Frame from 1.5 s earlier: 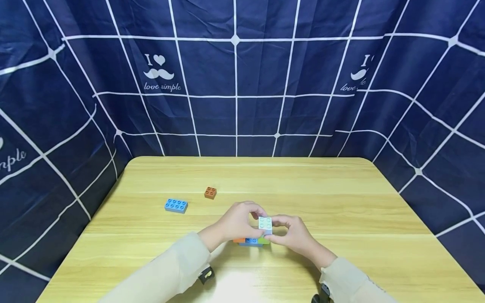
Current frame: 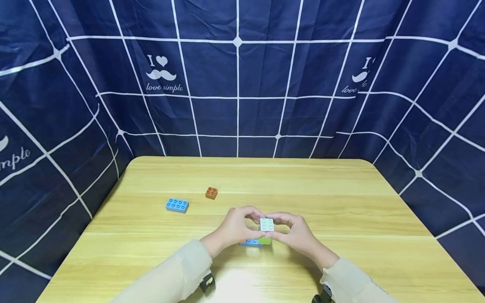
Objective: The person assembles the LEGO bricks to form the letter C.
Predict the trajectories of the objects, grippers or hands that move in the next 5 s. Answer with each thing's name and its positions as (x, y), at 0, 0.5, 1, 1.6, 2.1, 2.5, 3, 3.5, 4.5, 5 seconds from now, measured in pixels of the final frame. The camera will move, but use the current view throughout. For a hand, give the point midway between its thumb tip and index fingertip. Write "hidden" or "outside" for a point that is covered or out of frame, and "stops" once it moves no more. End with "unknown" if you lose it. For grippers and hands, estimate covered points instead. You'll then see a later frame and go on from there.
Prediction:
long blue brick: (177, 205) (177, 205) (177, 205) (177, 205) (177, 206) (178, 207) (182, 205) (207, 205) (253, 220) (255, 221)
left hand: (272, 229) (268, 230) (232, 212) (187, 201) (183, 206) (186, 209) (190, 207) (216, 208) (263, 222) (265, 224)

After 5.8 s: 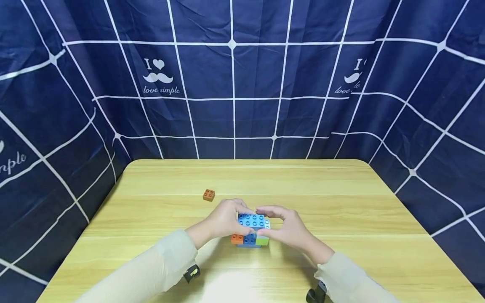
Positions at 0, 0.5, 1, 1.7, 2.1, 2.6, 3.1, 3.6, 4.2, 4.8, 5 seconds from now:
brown square brick: (208, 195) (208, 195) (208, 195) (208, 195) (208, 195) (209, 196) (210, 199) (216, 204) (232, 224) (237, 228) (236, 228)
left hand: (262, 226) (261, 225) (261, 226) (236, 205) (216, 193) (217, 196) (217, 200) (224, 206) (241, 228) (246, 233) (246, 232)

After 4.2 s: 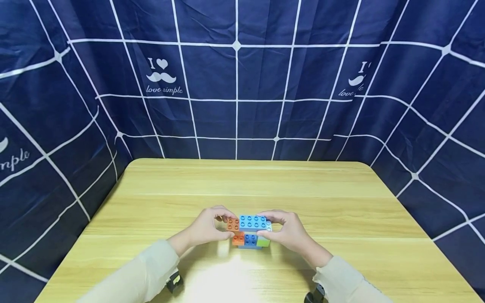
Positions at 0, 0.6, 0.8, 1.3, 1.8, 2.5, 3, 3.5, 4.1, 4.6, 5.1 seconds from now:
white square brick: (269, 226) (269, 226) (269, 226) (269, 226) (269, 226) (269, 226) (269, 226) (269, 226) (269, 226) (267, 229) (258, 238)
brown square brick: (233, 224) (237, 229) (237, 229) (238, 228) (238, 229) (239, 229) (239, 228) (239, 228) (238, 229) (237, 225) (238, 215)
left hand: (242, 229) (246, 233) (247, 232) (246, 231) (247, 231) (248, 230) (248, 231) (248, 230) (247, 230) (246, 225) (245, 215)
right hand: (264, 226) (265, 227) (265, 227) (265, 227) (265, 227) (265, 227) (265, 227) (264, 227) (264, 226) (273, 229) (271, 240)

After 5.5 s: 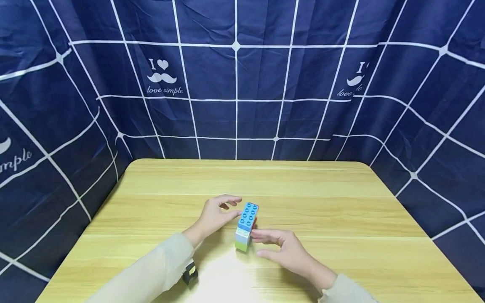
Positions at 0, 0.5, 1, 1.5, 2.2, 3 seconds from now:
white square brick: (242, 233) (241, 233) (241, 233) (242, 233) (238, 221) (239, 209)
long blue brick: (249, 215) (248, 215) (248, 215) (249, 216) (250, 211) (250, 201)
left hand: (249, 207) (237, 214) (245, 233) (250, 238) (242, 230) (241, 216)
right hand: (262, 244) (273, 222) (267, 208) (262, 210) (271, 215) (270, 211)

